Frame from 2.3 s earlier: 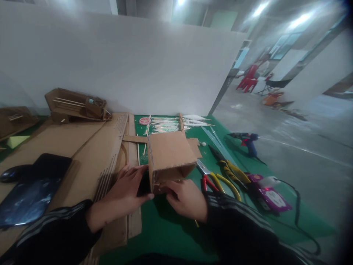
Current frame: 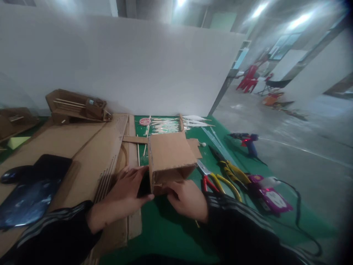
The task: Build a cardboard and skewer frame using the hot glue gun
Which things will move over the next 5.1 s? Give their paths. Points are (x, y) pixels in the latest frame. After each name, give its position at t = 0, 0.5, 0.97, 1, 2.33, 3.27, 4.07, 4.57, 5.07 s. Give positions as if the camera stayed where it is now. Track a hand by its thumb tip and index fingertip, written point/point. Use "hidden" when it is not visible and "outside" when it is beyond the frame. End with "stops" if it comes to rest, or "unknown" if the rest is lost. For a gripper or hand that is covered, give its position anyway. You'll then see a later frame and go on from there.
cardboard box frame with skewers: (170, 162) (170, 161) (168, 160) (167, 159) (168, 156) (168, 156) (168, 156) (164, 158) (164, 159)
left hand: (154, 196)/(153, 172) (153, 195)/(154, 172) (151, 193)/(151, 172) (151, 192)/(150, 172) (149, 189)/(152, 192) (97, 97)/(94, 92) (115, 107)/(115, 107) (153, 183)/(151, 157) (155, 190)/(156, 159)
right hand: (171, 193)/(163, 191) (165, 196)/(163, 194) (163, 198)/(164, 198) (162, 198)/(164, 198) (155, 192)/(151, 194) (158, 183)/(155, 191) (163, 181)/(160, 191) (173, 177)/(170, 174) (174, 180)/(168, 177)

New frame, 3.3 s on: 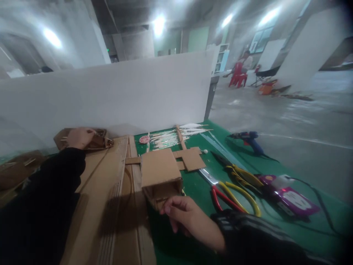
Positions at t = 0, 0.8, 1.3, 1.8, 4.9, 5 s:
left hand: (97, 129)/(94, 125) (112, 136)/(113, 135) (158, 205)/(153, 177) (161, 213)/(158, 179) (161, 216)/(156, 175) (161, 216)/(156, 175)
right hand: (161, 205)/(162, 214) (166, 202)/(166, 213) (178, 195)/(174, 192) (180, 197)/(174, 196) (175, 216)/(166, 206) (174, 216)/(166, 206)

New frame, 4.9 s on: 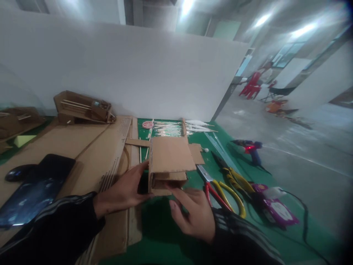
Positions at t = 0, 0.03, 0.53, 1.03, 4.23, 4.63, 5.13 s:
cardboard box frame with skewers: (169, 165) (169, 165) (168, 164) (168, 164) (156, 171) (152, 173) (147, 176)
left hand: (156, 197)/(158, 160) (156, 197)/(158, 160) (154, 196)/(159, 161) (152, 197)/(151, 157) (149, 186)/(133, 146) (142, 178)/(124, 136) (132, 169)/(124, 136)
right hand: (171, 200)/(164, 190) (170, 200)/(163, 190) (168, 199)/(160, 191) (187, 180)/(187, 171) (174, 187)/(172, 170) (171, 195)/(168, 172) (171, 200)/(166, 175)

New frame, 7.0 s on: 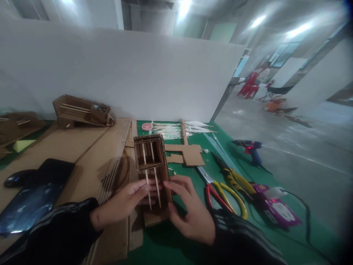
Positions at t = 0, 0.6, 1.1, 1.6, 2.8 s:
left hand: (152, 185)/(161, 183) (153, 185)/(161, 186) (155, 186)/(162, 189) (155, 186)/(161, 190) (158, 194)/(165, 193)
right hand: (174, 205)/(164, 184) (174, 206)/(164, 185) (173, 205)/(164, 183) (174, 206)/(164, 183) (167, 203)/(171, 167)

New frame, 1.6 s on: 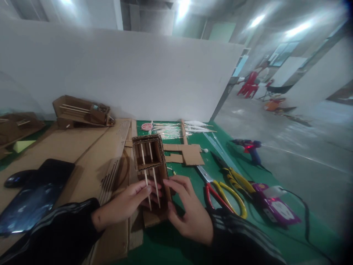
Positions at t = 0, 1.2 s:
left hand: (154, 186)/(160, 189) (157, 194)/(165, 192)
right hand: (174, 205)/(164, 182) (167, 202)/(171, 167)

